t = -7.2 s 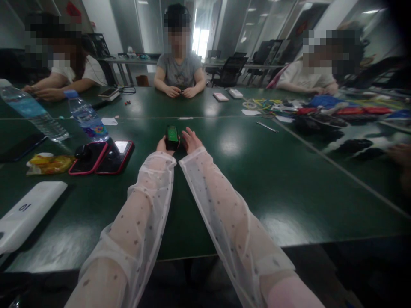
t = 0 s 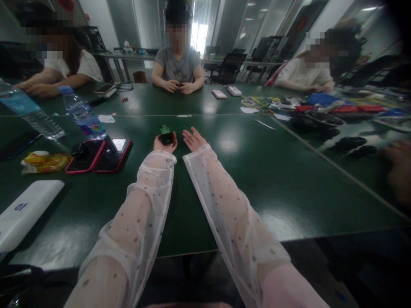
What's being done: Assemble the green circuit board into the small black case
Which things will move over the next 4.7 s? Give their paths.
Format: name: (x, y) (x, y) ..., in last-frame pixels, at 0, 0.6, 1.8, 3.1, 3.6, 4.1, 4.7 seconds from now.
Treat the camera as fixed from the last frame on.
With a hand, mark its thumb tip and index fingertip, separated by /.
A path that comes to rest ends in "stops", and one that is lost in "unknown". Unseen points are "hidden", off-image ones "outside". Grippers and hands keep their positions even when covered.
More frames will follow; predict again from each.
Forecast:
green circuit board: (166, 131) (169, 130) hidden (191, 136) stops
small black case: (166, 139) (169, 138) (186, 134) (170, 132) (165, 134) (168, 134) (173, 135)
left hand: (161, 134)/(169, 130) (164, 131)/(170, 130) (191, 139)/(184, 128) (167, 125)/(173, 127) (157, 127)/(169, 129) (160, 126)/(170, 130) unknown

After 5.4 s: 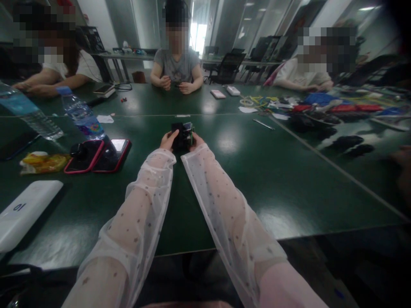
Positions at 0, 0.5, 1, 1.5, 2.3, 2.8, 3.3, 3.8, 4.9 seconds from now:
green circuit board: (187, 134) (185, 135) (181, 132) (169, 128) (165, 123) (174, 130) (186, 135) (177, 131) (168, 131)
small black case: (178, 136) (177, 136) (172, 135) (166, 138) (167, 134) (171, 138) (178, 137) hidden (168, 139)
left hand: (178, 129)/(174, 131) (177, 130)/(173, 131) (170, 129)/(175, 129) (161, 132)/(166, 131) (162, 132)/(175, 129) (168, 126)/(175, 129) (177, 128)/(177, 131) unknown
right hand: (190, 132)/(189, 129) (185, 131)/(191, 125) (188, 126)/(182, 125) stops

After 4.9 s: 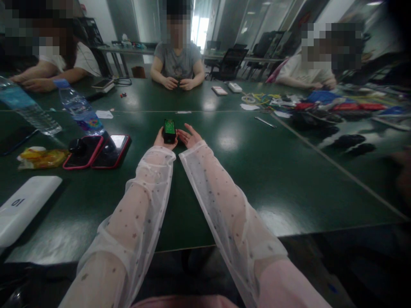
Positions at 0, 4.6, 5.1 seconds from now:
green circuit board: (169, 127) (189, 132) (188, 131)
left hand: (164, 126)/(174, 127) (165, 121)/(176, 128) (173, 122)/(177, 127)

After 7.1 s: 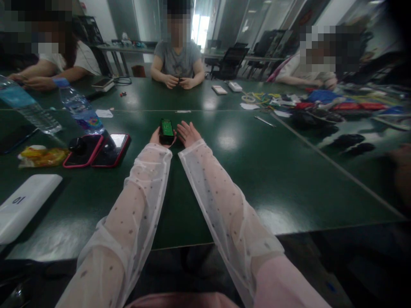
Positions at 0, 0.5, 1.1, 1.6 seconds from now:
left hand: (161, 125)/(170, 126) (166, 121)/(172, 126) (172, 130)/(174, 129) unknown

